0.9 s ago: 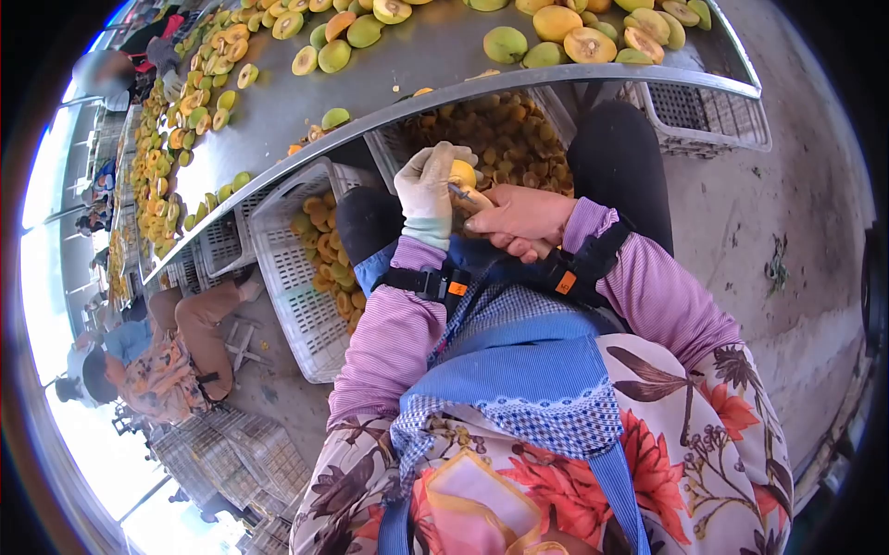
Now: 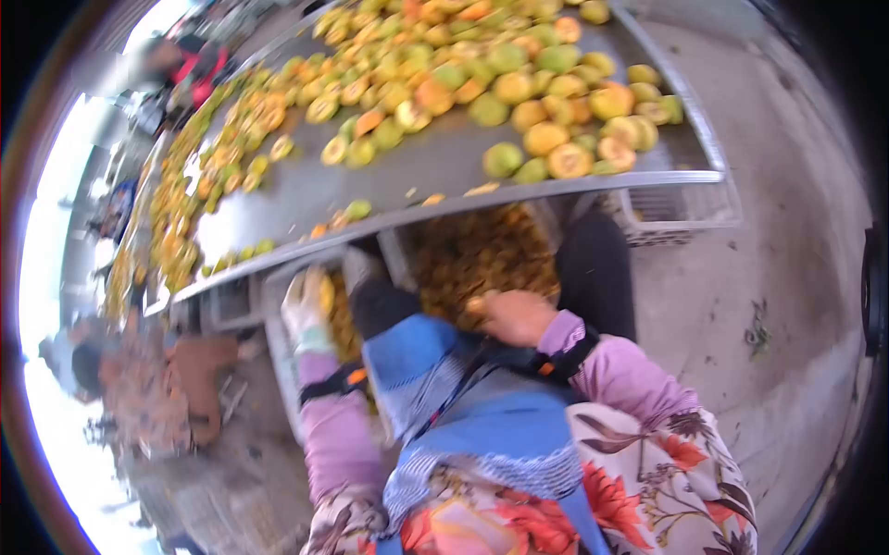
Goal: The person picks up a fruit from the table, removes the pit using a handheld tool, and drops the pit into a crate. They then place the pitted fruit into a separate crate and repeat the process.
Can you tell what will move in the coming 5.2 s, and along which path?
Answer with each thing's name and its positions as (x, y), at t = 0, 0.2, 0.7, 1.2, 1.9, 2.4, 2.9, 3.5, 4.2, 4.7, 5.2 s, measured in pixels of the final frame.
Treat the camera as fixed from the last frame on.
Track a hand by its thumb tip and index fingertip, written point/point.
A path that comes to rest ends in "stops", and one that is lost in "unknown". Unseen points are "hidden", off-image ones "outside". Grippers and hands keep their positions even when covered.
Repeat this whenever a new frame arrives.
metal pitting tool with wooden handle: (476, 305) (558, 184) (640, 71) (557, 68) (585, 41) (554, 55) (643, 85) (598, 199) (455, 286) (455, 275) (455, 289)
pale yellow peach half: hidden hidden hidden hidden hidden hidden hidden (556, 189) (444, 265) (437, 273) (437, 285)
heap of green and orange peach halves: (451, 76) (451, 76) (454, 44) (434, 59) (421, 141) (439, 139) stops
left hand: (316, 275)/(320, 272) (314, 267)/(302, 264) (417, 65)/(401, 53) (408, 41)/(395, 42) (321, 88)/(312, 84) (379, 94)/(388, 88) (423, 89)/(420, 72) (550, 209)/(557, 181) (411, 253)/(442, 244) (399, 255)/(443, 246) (395, 256)/(444, 257)
right hand: (490, 324)/(495, 312) (547, 200)/(566, 190) (632, 81)/(637, 82) (550, 74)/(555, 71) (581, 50)/(591, 43) (547, 64)/(561, 67) (626, 90)/(634, 95) (585, 199)/(573, 202) (456, 303)/(467, 291) (454, 294)/(466, 280) (463, 314)/(467, 295)

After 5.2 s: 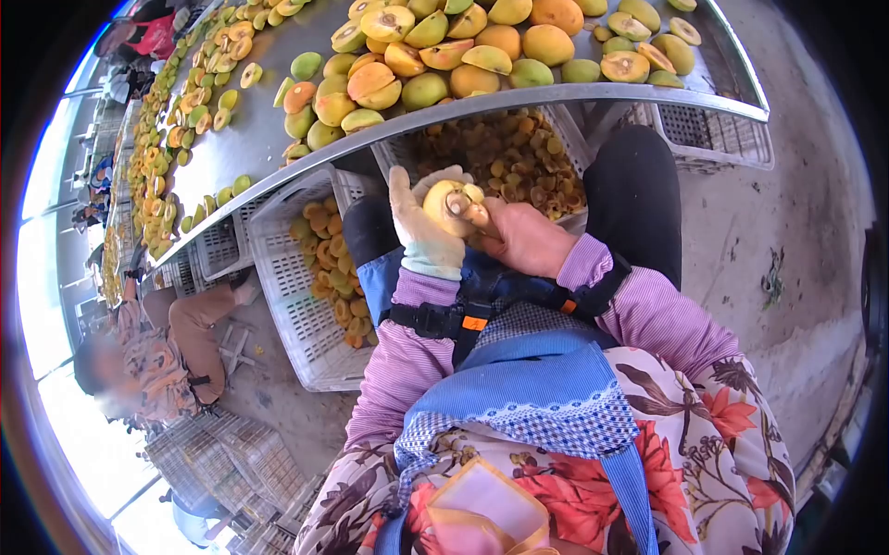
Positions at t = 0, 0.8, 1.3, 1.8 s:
pale yellow peach half: (447, 205) (454, 214) (462, 197) (465, 182)
left hand: (392, 173)/(455, 171) (445, 182)/(468, 185) (433, 167)/(456, 168) (438, 154)/(456, 154)
right hand: (482, 240)/(485, 217) (489, 260)/(488, 243) (486, 247)/(482, 235) (484, 243)/(483, 228)

